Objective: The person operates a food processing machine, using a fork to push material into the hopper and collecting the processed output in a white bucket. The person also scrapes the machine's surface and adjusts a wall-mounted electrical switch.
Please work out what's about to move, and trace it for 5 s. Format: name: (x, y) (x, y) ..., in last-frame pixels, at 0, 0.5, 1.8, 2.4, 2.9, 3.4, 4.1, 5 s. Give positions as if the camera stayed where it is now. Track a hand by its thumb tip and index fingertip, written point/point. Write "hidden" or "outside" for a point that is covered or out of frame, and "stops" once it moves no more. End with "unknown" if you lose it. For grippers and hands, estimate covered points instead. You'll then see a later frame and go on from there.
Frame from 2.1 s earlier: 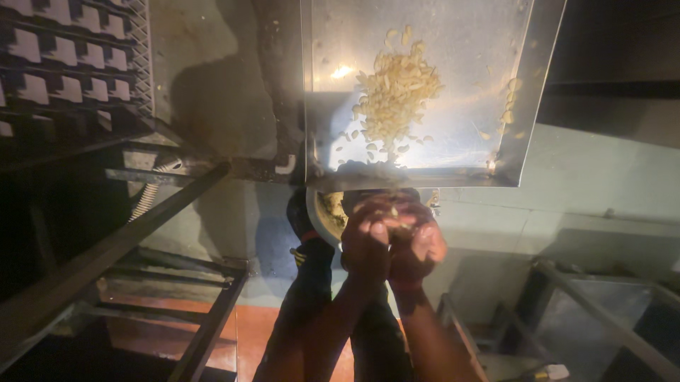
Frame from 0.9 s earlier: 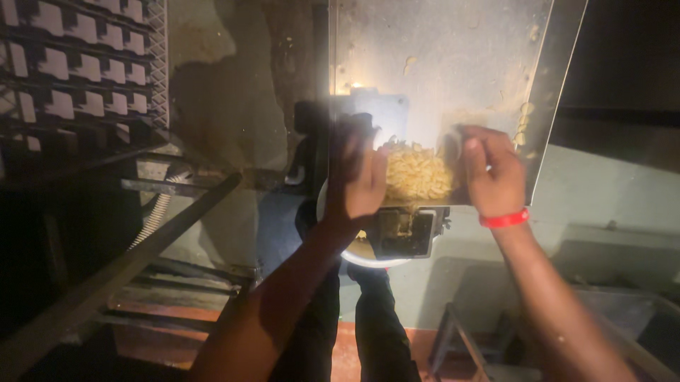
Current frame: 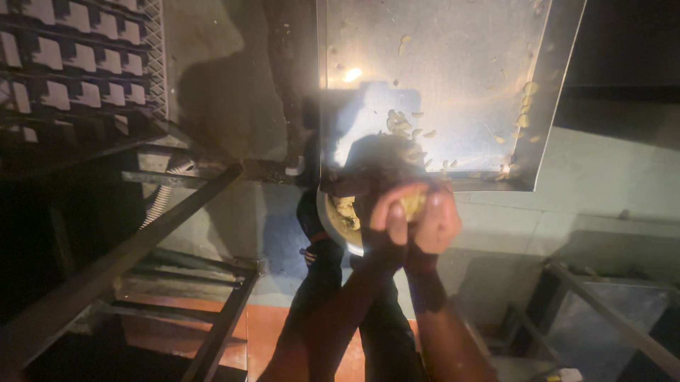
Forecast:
pile of peeled garlic cloves: (411, 204) (412, 234) hidden hidden hidden hidden hidden hidden
left hand: (413, 207)/(414, 192) (400, 231)/(402, 228) (353, 224)/(348, 216) (323, 203)/(323, 197) (309, 162)/(311, 166) (348, 98)/(336, 71) (340, 94)/(319, 53) (346, 99)/(330, 55)
right hand: (435, 195)/(417, 192) (420, 230)/(414, 233) (364, 184)/(356, 181) (365, 177)/(347, 172) (356, 176)/(344, 174) (445, 138)/(436, 113) (463, 161)/(470, 133) (457, 166)/(481, 133)

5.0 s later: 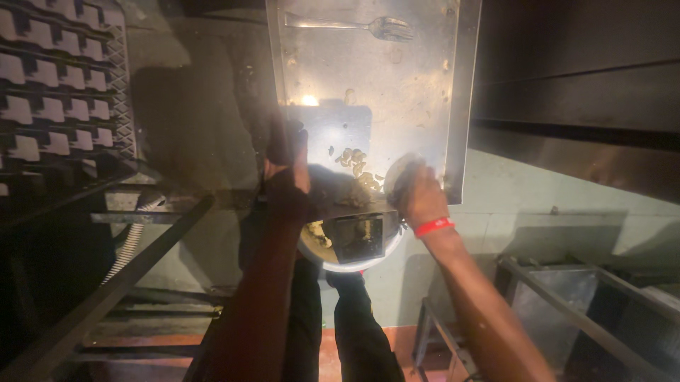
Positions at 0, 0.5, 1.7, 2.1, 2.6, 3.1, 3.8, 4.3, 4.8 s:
small bunch of garlic cloves: (359, 177) (354, 178) hidden (367, 233) hidden hidden hidden hidden hidden
left hand: (307, 148)/(292, 116) (305, 147)/(294, 121) (360, 191)/(360, 171) (365, 235)/(363, 217) (365, 242)/(361, 238) (347, 202)/(342, 188) (355, 217)/(356, 203) (354, 281)/(357, 257) (326, 189)/(325, 175)
right hand: (406, 187)/(421, 159) (377, 166)/(375, 160) (365, 186)/(363, 178) (377, 241)/(367, 220) (378, 182)/(367, 170) (353, 197)/(354, 195) (360, 251)/(355, 241) (376, 225)/(374, 214) (339, 199)/(340, 189)

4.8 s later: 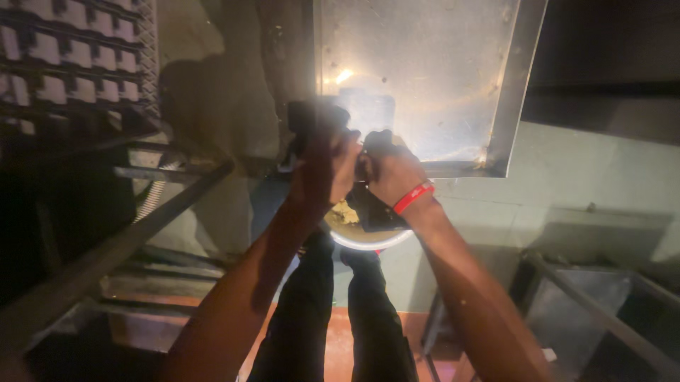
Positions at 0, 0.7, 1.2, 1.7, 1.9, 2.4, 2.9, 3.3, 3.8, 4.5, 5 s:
metal fork: hidden hidden hidden hidden hidden hidden hidden outside outside (378, 177) (472, 205)
left hand: (357, 146)/(357, 130) (314, 115)/(300, 93) (333, 136)/(337, 111) (340, 122)/(348, 107) (352, 124)/(355, 109) (368, 158)/(358, 158) (389, 165)/(388, 158) (385, 228)/(391, 209) (349, 176)/(351, 162) (382, 176)/(390, 180) (368, 203)/(366, 189)
right hand: (369, 161)/(370, 151) (321, 161)/(315, 135) (325, 179)/(327, 165) (318, 172)/(317, 170) (337, 197)/(341, 191) (461, 90)/(465, 82) (394, 162)/(394, 157) (409, 216)/(403, 206) outside (388, 213)/(383, 187) (496, 232)/(491, 218)

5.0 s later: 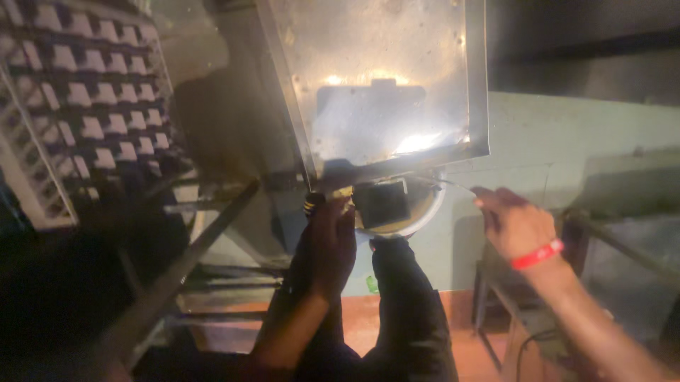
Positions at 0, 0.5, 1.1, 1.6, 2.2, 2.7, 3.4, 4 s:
metal fork: (459, 187) (421, 175) (422, 191) (429, 183) (430, 181) (445, 220) (478, 191) (433, 93)
left hand: (347, 209)/(345, 196) (374, 192)/(371, 170) (385, 197)/(387, 181) (353, 206)/(356, 183) (373, 193)/(375, 175) (395, 236)/(401, 212) (393, 172)/(389, 157) (401, 186)/(399, 183)
right hand: (485, 210)/(478, 196) (450, 188)/(437, 179) (457, 204)/(435, 191) (455, 205)/(450, 197) (463, 191)/(443, 181) (464, 241)/(457, 232) (482, 209)/(484, 197) (449, 128)/(445, 108)

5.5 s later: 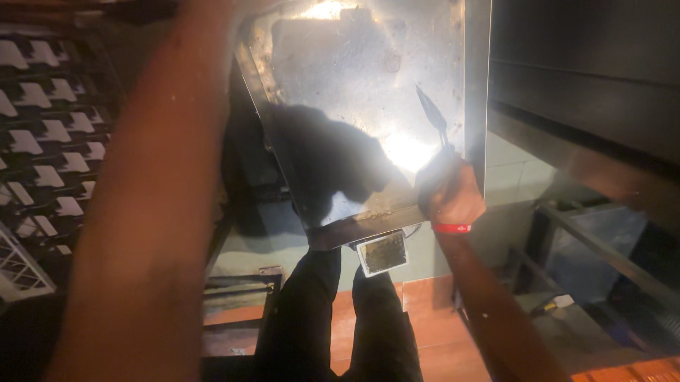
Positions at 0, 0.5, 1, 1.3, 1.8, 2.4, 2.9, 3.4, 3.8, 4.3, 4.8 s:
metal fork: (442, 136) (445, 139) (456, 212) (447, 314) (417, 293) (391, 290) (395, 291) (404, 300) (392, 297) (384, 285) (386, 277)
right hand: (450, 178)/(454, 160) (445, 177)/(455, 159) (462, 248)/(467, 237) (470, 332)/(473, 328) (431, 310)/(431, 301) (392, 287)/(395, 279) (395, 288)/(394, 277) (399, 328)/(396, 322) (389, 324)/(388, 320) (390, 310)/(386, 302) (391, 300)/(383, 294)

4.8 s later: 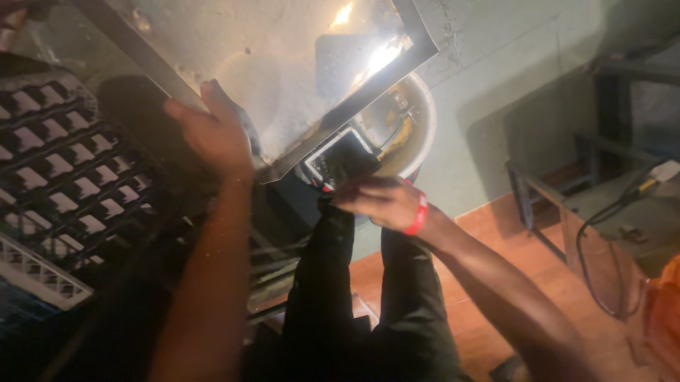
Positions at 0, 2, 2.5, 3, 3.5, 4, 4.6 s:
metal fork: (342, 184) (382, 258) (353, 276) (356, 273) (359, 270) (381, 250) (389, 200)
right hand: (360, 209)/(342, 203) (422, 311)/(416, 295) (391, 302)/(383, 286) (392, 287)/(387, 272) (406, 286)/(402, 270) (421, 282)/(418, 268) (429, 226)/(433, 217)

